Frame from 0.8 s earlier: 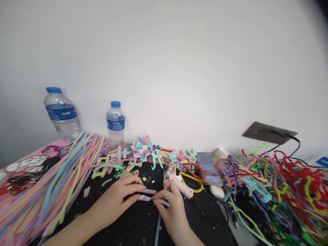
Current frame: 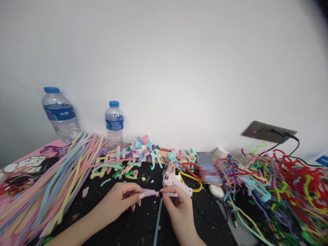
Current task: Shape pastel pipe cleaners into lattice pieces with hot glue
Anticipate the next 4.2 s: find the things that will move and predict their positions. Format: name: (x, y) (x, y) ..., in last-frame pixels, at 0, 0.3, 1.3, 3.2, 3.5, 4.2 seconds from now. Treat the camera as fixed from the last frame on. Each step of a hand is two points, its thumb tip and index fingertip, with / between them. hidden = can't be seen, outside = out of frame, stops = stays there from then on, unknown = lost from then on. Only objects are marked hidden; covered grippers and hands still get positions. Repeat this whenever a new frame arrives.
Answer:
lilac pipe cleaner piece with clip: (156, 194) (147, 194) (153, 191) (139, 166) (140, 173) (143, 180)
pink hot glue gun: (174, 180) (174, 180) (174, 180) (184, 174) (180, 178) (168, 189)
left hand: (145, 194)/(145, 201) (140, 181)/(138, 191) (140, 185)/(141, 191) (123, 169)/(124, 177) (126, 172)/(125, 183) (133, 182)/(132, 193)
right hand: (163, 193)/(161, 195) (158, 203)/(154, 207) (165, 193)/(162, 195) (182, 178)/(180, 172) unknown

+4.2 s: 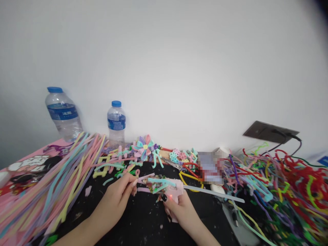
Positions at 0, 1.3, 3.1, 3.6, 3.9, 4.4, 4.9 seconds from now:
pink hot glue gun: (170, 189) (170, 188) hidden hidden (171, 187) (170, 186) (175, 180)
left hand: (135, 181)/(134, 192) (135, 181)/(134, 192) (132, 178)/(131, 187) (131, 177)/(130, 186) stops

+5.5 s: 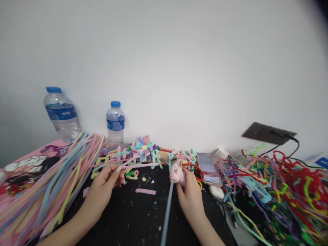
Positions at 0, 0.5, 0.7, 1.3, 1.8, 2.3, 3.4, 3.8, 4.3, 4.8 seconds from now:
lilac pipe cleaner piece with clip: (135, 165) (146, 179) (152, 191) (154, 198) (155, 199) (156, 200) stops
pink hot glue gun: (178, 174) (173, 174) (175, 180) stops
left hand: (123, 168)/(123, 175) (131, 175)/(130, 187) (137, 183)/(134, 196) (141, 201)/(148, 188) (141, 203)/(150, 194) (143, 204)/(152, 200) (143, 207)/(152, 204) (143, 208)/(152, 206) (143, 209)/(151, 209) (143, 208)/(150, 208)
right hand: (180, 182)/(180, 169) (169, 195)/(169, 181) (165, 197)/(166, 208) (166, 194)/(167, 212) (165, 196)/(166, 213) (165, 196)/(165, 214) (164, 196)/(164, 214) (164, 196)/(164, 213) (162, 198)/(159, 200) (161, 200)/(157, 200)

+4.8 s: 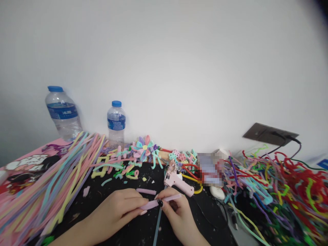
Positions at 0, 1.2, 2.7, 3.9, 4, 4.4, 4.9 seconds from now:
left hand: (143, 209)/(150, 208) (141, 199)/(143, 200) stops

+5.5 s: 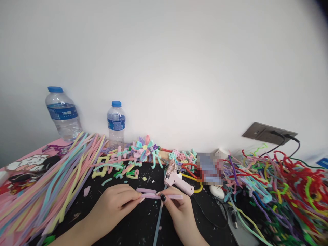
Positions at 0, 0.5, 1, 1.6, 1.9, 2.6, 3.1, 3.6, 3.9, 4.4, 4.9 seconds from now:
lilac pipe cleaner piece with clip: (157, 197) (156, 198) (156, 199) (156, 199) (156, 199) (159, 195) (159, 198) (153, 205) (153, 206) (151, 209) (150, 207)
left hand: (140, 197)/(143, 200) (141, 200)/(145, 199) (141, 198)/(143, 201) (141, 198)/(143, 201) (141, 198)/(143, 200) (143, 201)/(146, 193) (147, 195)/(154, 195) (150, 204)/(151, 216) (150, 205)/(150, 217) (150, 208)/(149, 221) (150, 205)/(148, 221)
right hand: (163, 195)/(159, 197) (161, 196)/(157, 199) (161, 197)/(157, 199) (161, 198)/(156, 200) (160, 198)/(156, 201) (164, 194)/(161, 195) (164, 195)/(163, 194) (156, 204)/(156, 204) (155, 206)/(155, 206) (154, 208)/(152, 210) (155, 206)/(154, 205)

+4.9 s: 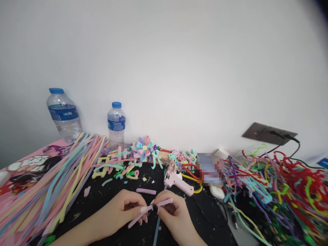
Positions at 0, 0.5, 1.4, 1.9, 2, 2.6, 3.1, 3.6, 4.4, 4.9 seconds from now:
lilac pipe cleaner piece with clip: (150, 208) (140, 181) (140, 181) (140, 181) (140, 181) (140, 179) (138, 174) (138, 175) stops
pink hot glue gun: (176, 180) (174, 179) (172, 185) (175, 190) stops
red and yellow scissors: (188, 175) (188, 175) (188, 175) (188, 177) (187, 177) (194, 165) (179, 183) (166, 194) (163, 197) (163, 197)
left hand: (149, 205)/(147, 221) (140, 180)/(141, 190) (139, 180)/(141, 189) (139, 180)/(142, 188) (139, 180)/(142, 187) (139, 179)/(141, 188) (136, 178)/(139, 182) (134, 180)/(137, 183) (136, 182)/(137, 190) (137, 183)/(138, 188)
right hand: (155, 206)/(154, 206) (180, 190)/(177, 173) (188, 194)/(179, 178) (196, 180)/(191, 170) (198, 180)/(192, 172) (195, 173)/(197, 174) (181, 187)/(182, 183) (171, 202)/(173, 196) (167, 207)/(172, 203) (168, 207)/(173, 203)

